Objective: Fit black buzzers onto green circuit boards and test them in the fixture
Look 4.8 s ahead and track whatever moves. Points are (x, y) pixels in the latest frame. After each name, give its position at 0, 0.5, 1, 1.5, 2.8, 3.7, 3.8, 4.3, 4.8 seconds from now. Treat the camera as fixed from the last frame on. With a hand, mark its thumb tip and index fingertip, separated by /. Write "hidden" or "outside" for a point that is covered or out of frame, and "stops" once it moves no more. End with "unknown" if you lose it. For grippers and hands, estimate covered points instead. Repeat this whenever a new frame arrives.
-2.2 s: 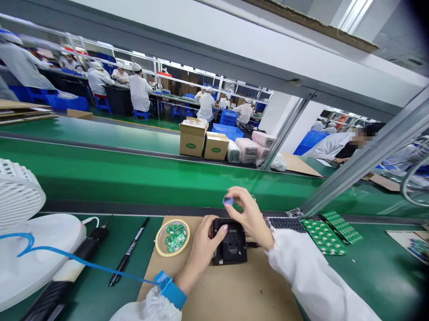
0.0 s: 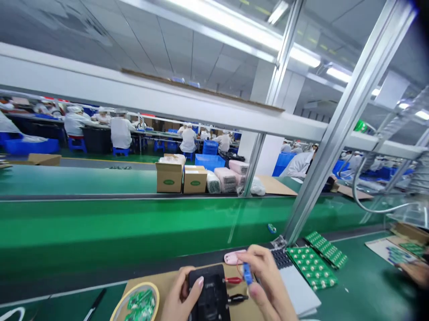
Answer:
blue oval device with screen: (247, 273) (219, 62) (209, 92) stops
right hand: (252, 287)/(237, 257) (208, 74)/(217, 74) (243, 112)/(234, 105) outside unknown

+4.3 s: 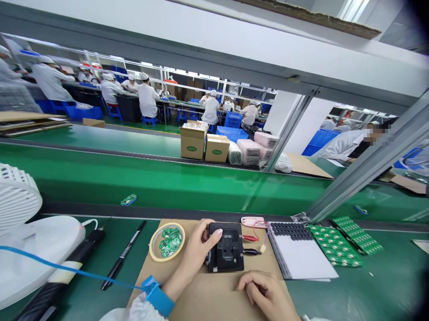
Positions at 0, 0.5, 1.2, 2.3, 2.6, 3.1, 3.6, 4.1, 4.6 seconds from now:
blue oval device with screen: (129, 200) (129, 200) (129, 200) (220, 234) (222, 250) (220, 252) (221, 250) (230, 246) (236, 245)
right hand: (244, 281)/(238, 294) (244, 280)/(238, 294) (206, 211)/(198, 211) (232, 232)/(237, 228) (226, 258)/(230, 247) (228, 261)/(225, 244) (226, 259)/(224, 241) (224, 254)/(234, 223) (224, 254)/(236, 222)

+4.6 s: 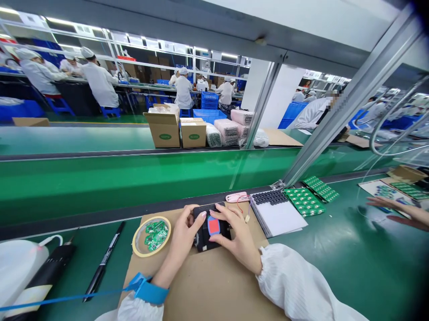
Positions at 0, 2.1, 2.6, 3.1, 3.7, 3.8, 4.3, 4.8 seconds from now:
blue oval device with screen: (214, 226) (287, 171) stops
green circuit board panel: (304, 202) (304, 188) (310, 210) (268, 262) (267, 263) (267, 264) (266, 263) (266, 267)
right hand: (209, 236)/(216, 204) (288, 197)/(306, 181) (289, 225)/(327, 197) (280, 236)/(281, 223) (274, 200)/(270, 201) (274, 200)/(270, 201) (279, 202)/(275, 203) (275, 199)/(272, 200)

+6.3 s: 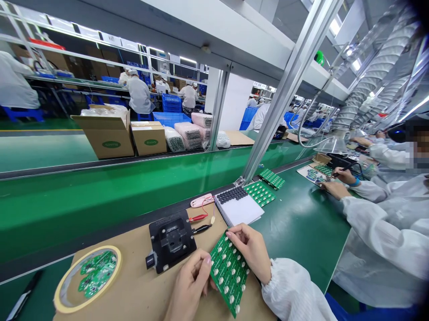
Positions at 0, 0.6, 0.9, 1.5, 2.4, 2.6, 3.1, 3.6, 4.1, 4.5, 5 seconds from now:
small black buzzer: hidden hidden hidden hidden (236, 235) (234, 234) (232, 233) (231, 234) (231, 234) (229, 236) (227, 236)
right hand: (227, 233)/(227, 236) (228, 233)/(227, 235) (244, 199)/(241, 202) (239, 200)/(238, 200) (238, 237)/(236, 238) (236, 235)/(232, 235) (234, 235)/(231, 235) (234, 235)/(231, 233) (234, 236)/(230, 235) (233, 238)/(228, 237) (244, 202)/(241, 201)

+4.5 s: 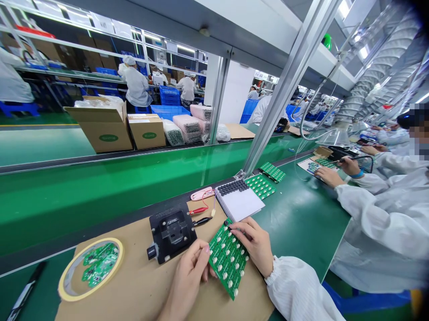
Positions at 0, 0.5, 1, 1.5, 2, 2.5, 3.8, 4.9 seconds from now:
small black buzzer: hidden hidden hidden (243, 196) (234, 232) (233, 232) (234, 238) (233, 238)
right hand: (233, 230)/(228, 229) (244, 195)/(241, 194) (244, 189)/(242, 191) (243, 200)/(242, 201) (235, 232)/(233, 234) (235, 232)/(233, 233) (236, 237)/(233, 239) (244, 187)/(242, 189)

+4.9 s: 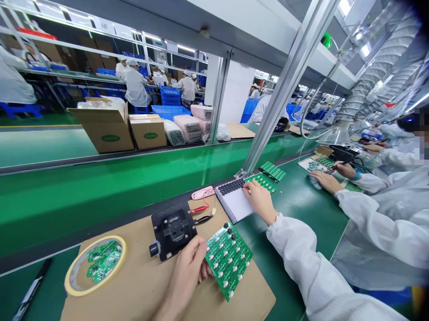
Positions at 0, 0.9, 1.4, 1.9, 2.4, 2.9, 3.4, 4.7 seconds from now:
left hand: (211, 240)/(208, 258) (210, 239)/(209, 259) (211, 240)/(209, 260) (214, 246)/(213, 264) (215, 248)/(215, 265) (212, 243)/(210, 261) stops
right hand: (244, 186)/(242, 189) (242, 241)/(239, 242) (243, 243)/(241, 244) (243, 242)/(243, 247) (242, 243)/(242, 250) (252, 194)/(249, 195) (254, 198)/(253, 201) (246, 244)/(247, 252)

